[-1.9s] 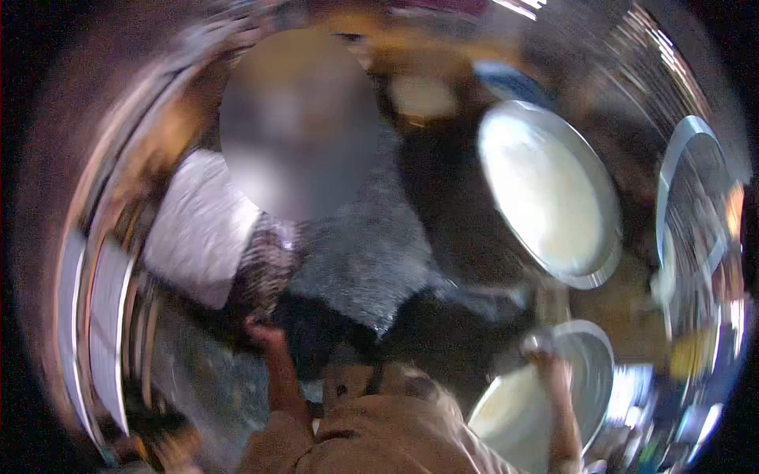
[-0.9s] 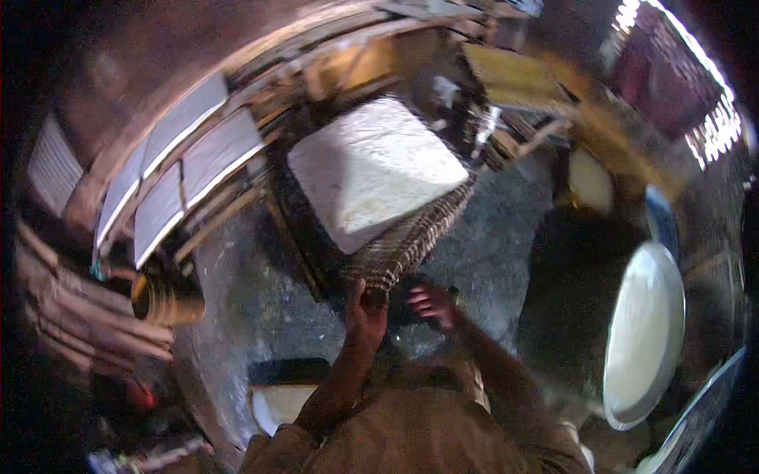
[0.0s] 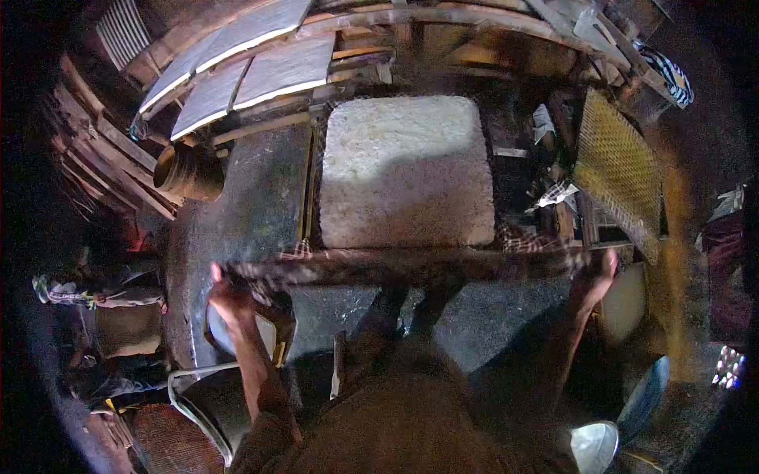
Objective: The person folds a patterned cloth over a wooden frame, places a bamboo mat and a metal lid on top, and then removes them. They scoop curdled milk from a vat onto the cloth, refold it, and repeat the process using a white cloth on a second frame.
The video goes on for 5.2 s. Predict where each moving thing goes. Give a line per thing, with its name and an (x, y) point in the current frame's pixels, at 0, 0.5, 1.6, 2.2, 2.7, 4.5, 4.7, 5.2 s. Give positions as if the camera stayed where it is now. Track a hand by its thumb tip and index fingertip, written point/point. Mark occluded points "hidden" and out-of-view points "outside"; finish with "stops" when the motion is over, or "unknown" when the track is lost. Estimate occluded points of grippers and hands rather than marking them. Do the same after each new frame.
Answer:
brown plaid cloth: (409, 268) (419, 227) (415, 278) (417, 289) (416, 265) (395, 199) (372, 196) (341, 180)
left hand: (223, 266)/(225, 257) (279, 146)/(284, 148) (333, 127)/(332, 127) (356, 127)/(352, 129) (356, 99)/(357, 101) (298, 264)/(292, 263) (282, 234)/(278, 233) (544, 169)/(541, 162)
right hand: (606, 251)/(601, 241) (560, 136)/(560, 132) (479, 116)/(476, 119) (461, 115)/(463, 115) (460, 89)/(459, 85) (508, 252)/(505, 253) (469, 257)/(467, 258) (561, 295)/(556, 287)

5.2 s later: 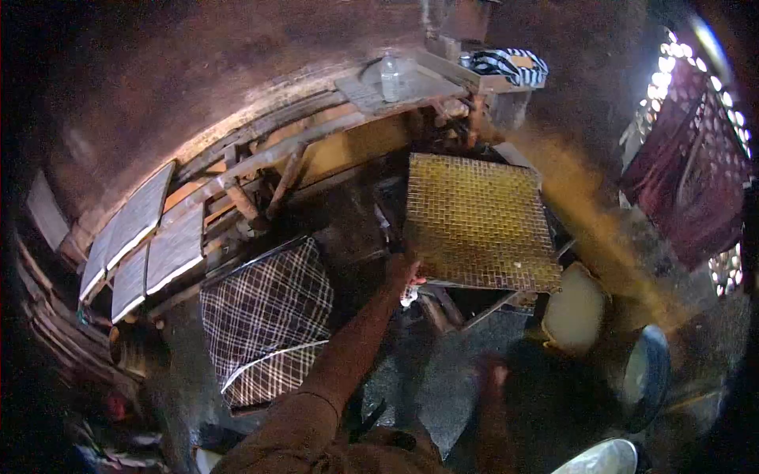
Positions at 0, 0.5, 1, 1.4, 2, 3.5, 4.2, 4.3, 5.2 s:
brown plaid cloth: (267, 326) (267, 326) (267, 326) (267, 326) (361, 339) (276, 359) (302, 361) (303, 362) (247, 351)
yellow woven bamboo mat: (480, 222) (310, 301) (300, 337) (290, 337) (279, 352) stops
left hand: (417, 266)/(415, 258) (266, 349)/(267, 345) (284, 396)/(289, 397) (264, 411)/(250, 419) (322, 267)/(322, 257) (285, 434)/(287, 430) (314, 409)/(316, 402) (306, 410)/(305, 403) (334, 369)/(326, 358)
right hand: (497, 361)/(489, 358) (453, 309)/(444, 299) (416, 345)/(416, 335) (409, 367)/(410, 359) (400, 354)/(391, 350) (304, 355)/(300, 347) (274, 327)/(275, 317) (277, 324)/(273, 317) (415, 333)/(410, 324)

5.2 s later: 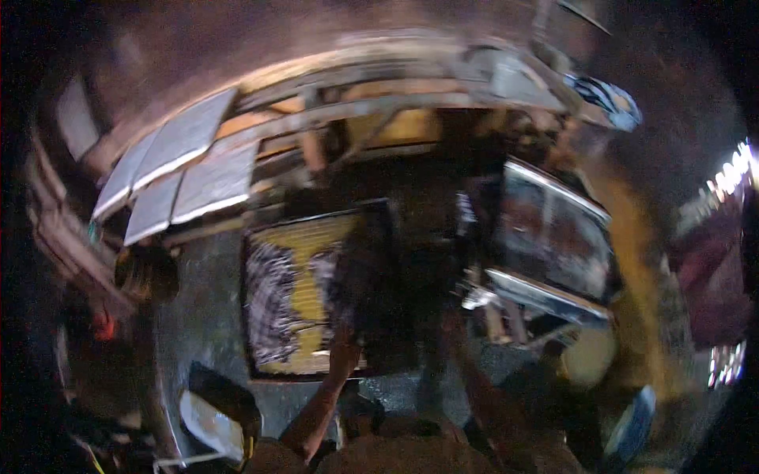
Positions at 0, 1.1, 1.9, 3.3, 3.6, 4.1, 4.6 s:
dark lid with two battens: (555, 243) (425, 295) (331, 310) (322, 305) (321, 287) stops
gridded wooden mould frame: hidden (554, 254) (554, 254) (554, 254) (554, 254) (544, 244) (518, 279)
left hand: (359, 340)/(354, 326) (317, 352)/(317, 339) (277, 351)/(276, 353) (276, 352)/(263, 343) (310, 320)/(301, 308) (503, 320)/(489, 312) (418, 305)/(403, 291)
right hand: (451, 324)/(447, 314) (511, 354)/(511, 349) (459, 330)/(463, 322) (436, 332)/(438, 324) (410, 329)/(417, 321) (530, 362)/(525, 355) (582, 333)/(587, 328)

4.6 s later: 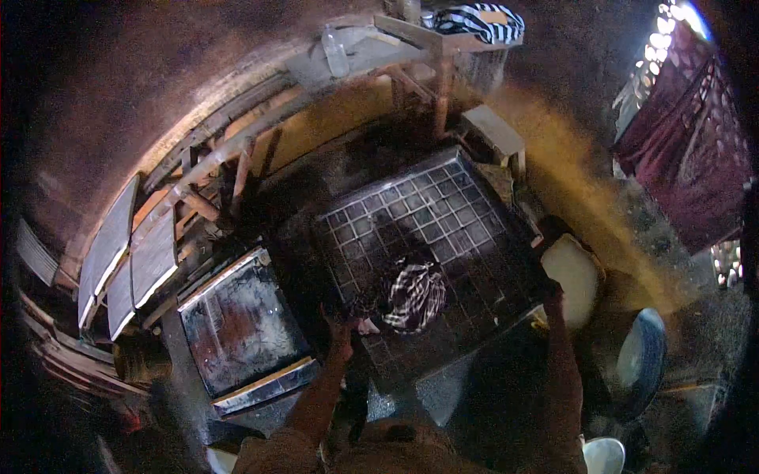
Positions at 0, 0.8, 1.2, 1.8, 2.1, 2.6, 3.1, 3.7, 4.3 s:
gridded wooden mould frame: (429, 263) (335, 328) (300, 323) (285, 332) (265, 336) (278, 330) (256, 340) (262, 333) (260, 331)
brown plaid cloth with white hem: (410, 296) (298, 351) (266, 368) (275, 367) (247, 374) (248, 359) (243, 349) stops
left hand: (349, 318)/(337, 308) (249, 355)/(235, 321) (241, 381)/(223, 358) (244, 378)/(230, 363) (207, 375)/(197, 365) (259, 386)/(257, 376) (234, 406)/(241, 403) (253, 407)/(256, 409) (249, 406)/(250, 405)
right hand: (546, 283)/(551, 276) (463, 311)/(468, 296) (438, 286)/(462, 282) (403, 286)/(412, 260) (396, 282)/(397, 257) (395, 325)/(396, 308) (376, 342)/(377, 336) (390, 341)/(388, 342) (386, 334)/(389, 331)

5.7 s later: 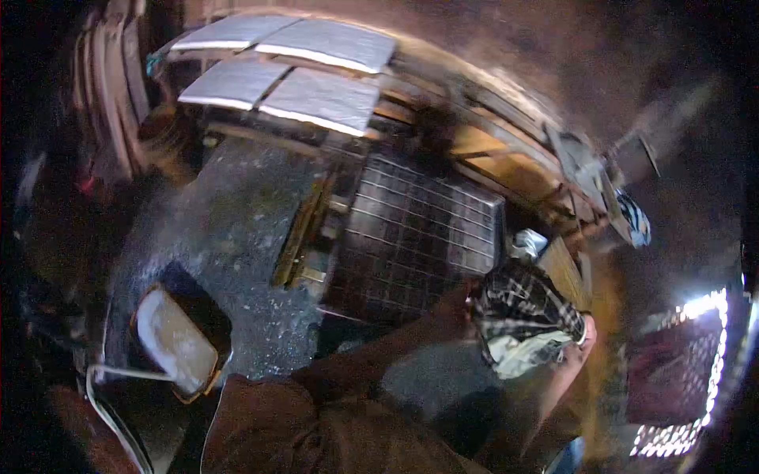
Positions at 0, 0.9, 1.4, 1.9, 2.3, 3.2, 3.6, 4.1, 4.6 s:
brown plaid cloth with white hem: (525, 318) (517, 404) (340, 335) (428, 425) (389, 409) (518, 457) (437, 134) (419, 160) (404, 167)
left hand: (475, 303)/(481, 283) (547, 373)/(563, 353) unknown
right hand: (559, 341)/(575, 313) (594, 376)/(599, 369) (505, 363)/(512, 362) (653, 375)/(671, 353) (603, 402)/(623, 386) (663, 399)/(675, 373) (610, 146)/(609, 136) (619, 150)/(614, 141) (558, 155)/(554, 151)

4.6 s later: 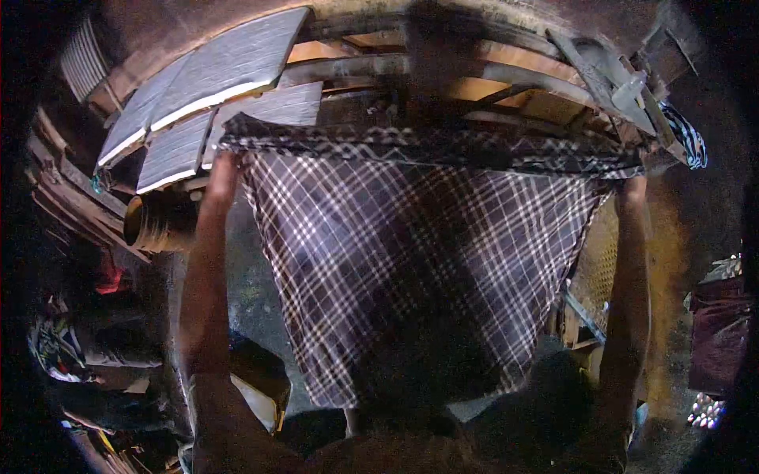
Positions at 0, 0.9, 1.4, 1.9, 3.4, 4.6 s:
brown plaid cloth with white hem: (421, 261) (416, 288) (425, 324) (413, 292) (497, 373) (497, 373)
metal scoop: hidden hidden hidden hidden outside (390, 470)
left hand: (227, 141)/(240, 138) (302, 355)/(310, 355) (293, 381)/(293, 373) (279, 363)/(290, 349) (434, 444)/(437, 434) outside
right hand: (631, 157)/(624, 147) (529, 339)/(535, 333) (525, 359)/(522, 351) (529, 342)/(534, 332) outside outside

